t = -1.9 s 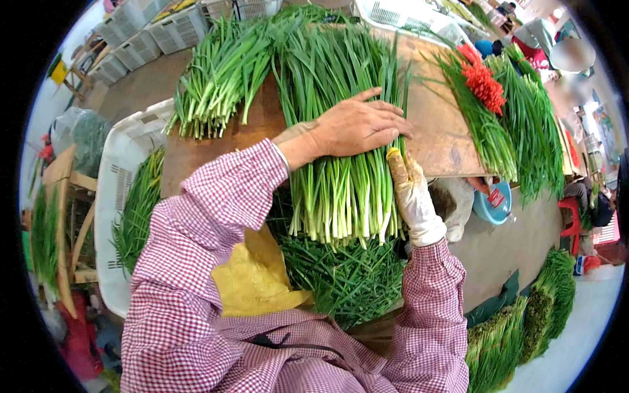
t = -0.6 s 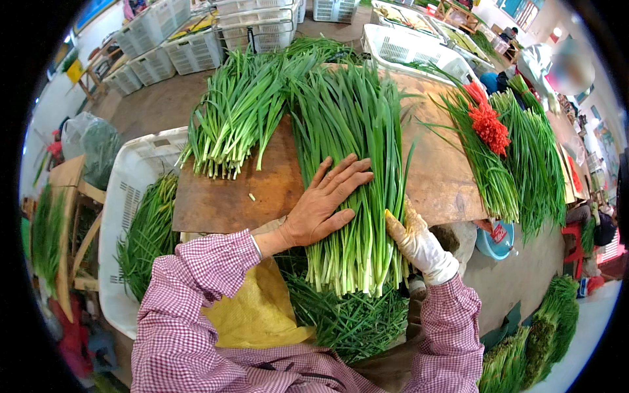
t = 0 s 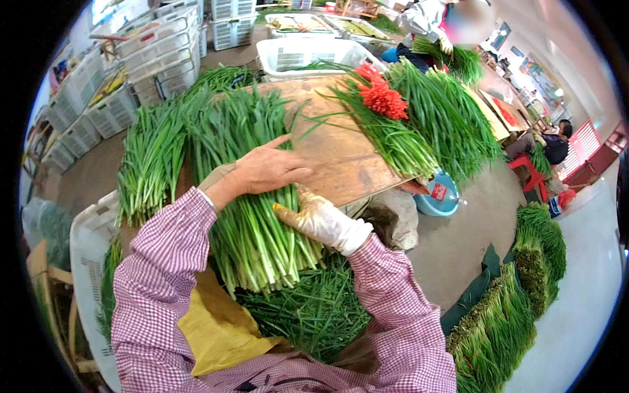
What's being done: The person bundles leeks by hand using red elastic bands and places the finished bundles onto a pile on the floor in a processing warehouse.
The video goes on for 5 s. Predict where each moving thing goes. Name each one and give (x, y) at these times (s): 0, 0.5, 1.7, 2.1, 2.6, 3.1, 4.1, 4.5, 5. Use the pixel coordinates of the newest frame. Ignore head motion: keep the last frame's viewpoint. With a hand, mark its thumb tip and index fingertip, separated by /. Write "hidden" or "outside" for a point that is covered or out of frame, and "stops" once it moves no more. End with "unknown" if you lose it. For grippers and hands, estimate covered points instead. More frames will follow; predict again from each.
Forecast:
large bunch of leeks: (248, 192) (261, 178) (301, 211) (301, 211) (301, 211) (301, 211) (301, 211) (301, 211) (260, 190)
red tie band: hidden hidden hidden hidden hidden hidden (303, 360) (387, 199) (304, 154)
left hand: (306, 181)/(310, 172) (310, 173)/(306, 165) (366, 96)/(366, 90) (360, 99)/(359, 93) (362, 105)/(356, 99) unknown
right hand: (276, 213)/(294, 180) (391, 104)/(403, 92) (361, 103)/(362, 94) (362, 102)/(363, 98) (360, 103)/(361, 99) (396, 109)/(403, 93) (306, 360)/(304, 355) (387, 212)/(373, 212) (305, 166)/(307, 167)

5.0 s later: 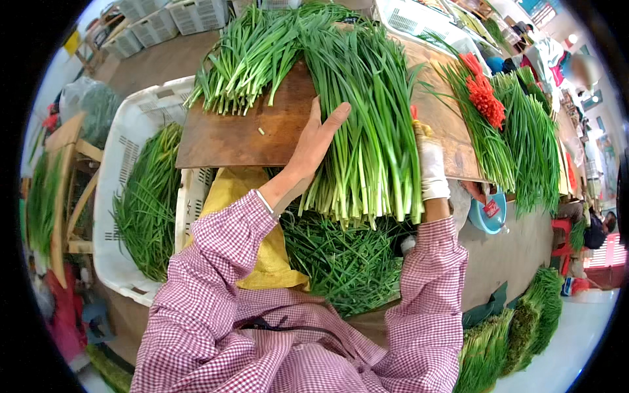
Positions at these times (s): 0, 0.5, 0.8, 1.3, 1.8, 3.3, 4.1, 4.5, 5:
large bunch of leeks: (366, 126) (359, 151) (349, 145) (359, 158) (350, 151) (356, 152) (352, 145) (360, 151) (362, 159)
red tie band: (414, 113) (404, 136) (408, 139) (429, 164) (371, 216) (417, 217) (369, 231) (360, 228) (418, 219)
left hand: (342, 109)/(320, 103) (346, 139)/(322, 118) (320, 134)/(292, 87) (405, 168)/(420, 154) (397, 168)/(411, 164) (395, 165)/(405, 163) (397, 168)/(401, 156) (391, 144)/(402, 127) (398, 174)/(427, 157)
right hand: (413, 124)/(410, 126) (404, 149)/(400, 151) (409, 152)/(408, 147) (440, 175)/(432, 165) (384, 230)/(382, 215) (427, 224)/(427, 217) (387, 223)/(396, 238) (368, 222)/(383, 238) (436, 214)/(426, 213)

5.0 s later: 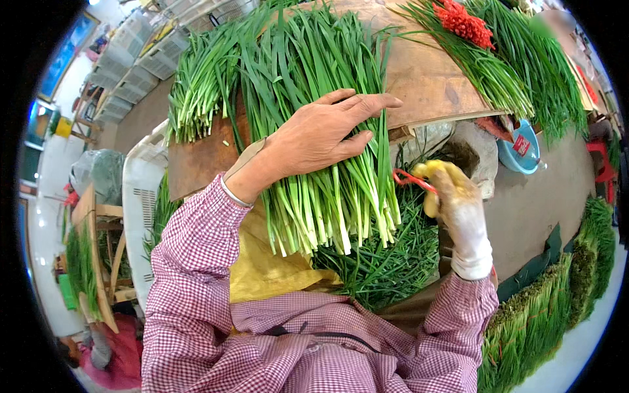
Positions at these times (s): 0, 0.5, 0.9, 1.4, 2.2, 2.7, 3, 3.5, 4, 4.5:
red tie band: (413, 180) (395, 160) (398, 155) (391, 162) (410, 311) (408, 259) (406, 239) (463, 248) (419, 271) (423, 256)
single leek leaf: hidden hidden (399, 104) (379, 127) (486, 284) hidden hidden hidden hidden hidden
single leek leaf: hidden hidden hidden hidden hidden hidden hidden (388, 155) (409, 167) hidden
left hand: (366, 134)/(394, 101) (363, 135)/(396, 87) (362, 134)/(395, 84) (361, 137)/(395, 79) (373, 146)/(377, 147) (372, 145)/(383, 135) (364, 146)/(382, 133) (364, 150)/(372, 138) (364, 148)/(365, 137) (366, 143)/(379, 130)
right hand: (432, 168)/(422, 170) (389, 130)/(391, 135) (402, 126)/(392, 137) (381, 133)/(384, 150) (446, 296)/(441, 286) (428, 239)/(426, 237) (423, 208)/(415, 201) (384, 183)/(389, 186) (428, 209)/(416, 205) (437, 249)/(440, 249)

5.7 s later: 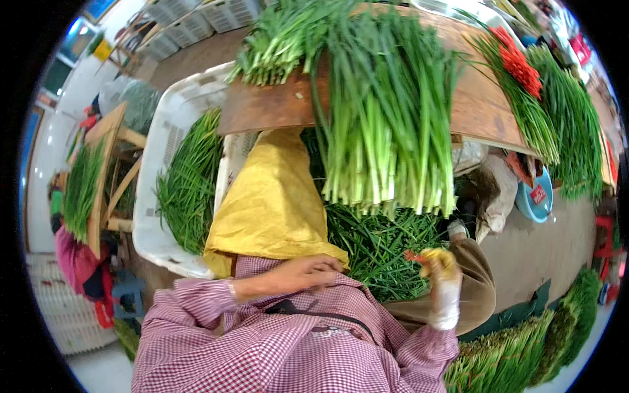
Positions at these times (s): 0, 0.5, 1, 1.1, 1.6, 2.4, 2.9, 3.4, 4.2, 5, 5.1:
large bunch of leeks: (388, 113) (388, 113) (388, 113) (388, 113) (388, 113) (388, 113) (372, 86) (347, 76) (352, 73) (338, 81) (356, 79)
red tie band: (415, 257) (371, 267) (362, 256) (363, 259) (317, 159) hidden hidden hidden hidden hidden hidden
left hand: (336, 277)/(339, 269) (360, 265)/(365, 265) (351, 248)/(358, 255) (352, 256)/(359, 264) (298, 155)/(307, 159) (314, 92)/(317, 95) (375, 77)/(357, 73) (320, 37)/(318, 53) (337, 128)/(317, 66) (337, 105)/(339, 81) (338, 113)/(333, 71)
right hand: (431, 254)/(426, 253) (379, 265)/(382, 258) (371, 260)/(368, 255) (370, 260)/(367, 257) (442, 200)/(438, 202) (467, 113)/(460, 126) (409, 78)/(404, 91) (334, 88)/(331, 97) (333, 79)/(331, 94) (318, 62)/(317, 63) (319, 59)/(320, 63)

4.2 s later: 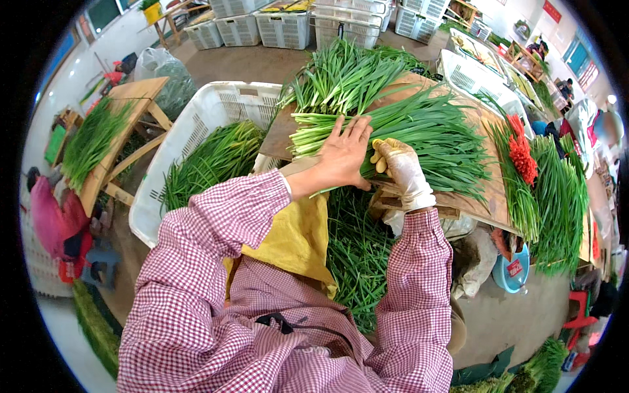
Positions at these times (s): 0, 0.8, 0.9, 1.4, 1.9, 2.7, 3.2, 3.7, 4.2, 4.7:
large bunch of leeks: (393, 142) (380, 144) (394, 148) (396, 143) (379, 146) (378, 145) (387, 143) stops
red tie band: hidden hidden hidden hidden (366, 154) (364, 136) (346, 125) (350, 122) (350, 120) (365, 124)
left hand: (366, 182)/(367, 126) (379, 167)/(378, 144) (374, 172)/(375, 133) (359, 168)/(354, 130) (368, 181)/(350, 123) (367, 168)/(356, 124) (367, 175)/(360, 129) (367, 172)/(358, 134) (366, 175)/(358, 133) (367, 173)/(360, 129)
right hand: (378, 143)/(372, 154) (366, 122)/(364, 121) (369, 120)/(368, 124) (350, 109)/(349, 120) (361, 105)/(358, 121) (419, 132)/(412, 130) (351, 145)/(357, 136) (350, 143)/(358, 134) (356, 144)/(364, 137) (358, 143)/(361, 137)

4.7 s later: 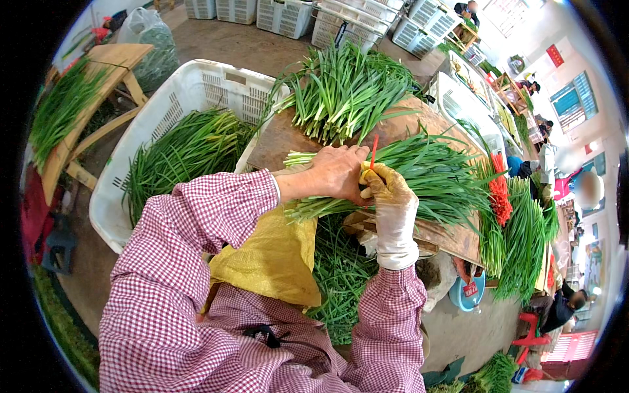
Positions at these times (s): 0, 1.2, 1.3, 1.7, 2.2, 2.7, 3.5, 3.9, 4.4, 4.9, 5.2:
large bunch of leeks: (393, 177) (377, 186) (377, 186) (367, 186) stops
red tie band: (374, 155) (373, 189) (374, 189) (366, 164) (368, 163) (370, 163) (368, 162) (369, 163) (367, 163) (376, 199) (371, 182)
left hand: (363, 203)/(363, 154) (366, 163)/(361, 166) (366, 157)/(364, 165) (363, 133)/(369, 146) (360, 161)/(365, 156) (362, 162)/(365, 155) (363, 162)/(363, 148) (363, 164)/(366, 148) (360, 158)/(363, 155) (363, 152)/(364, 145) (364, 154)/(365, 147)
right hand: (367, 177)/(369, 170) (369, 157)/(372, 157) (370, 158)/(373, 159) (366, 171)/(372, 173) (367, 174)/(374, 175) (370, 176)/(376, 177) (370, 174)/(375, 176) (370, 174)/(374, 174) (367, 170)/(372, 173) (364, 166)/(368, 157) (365, 187)/(375, 163)

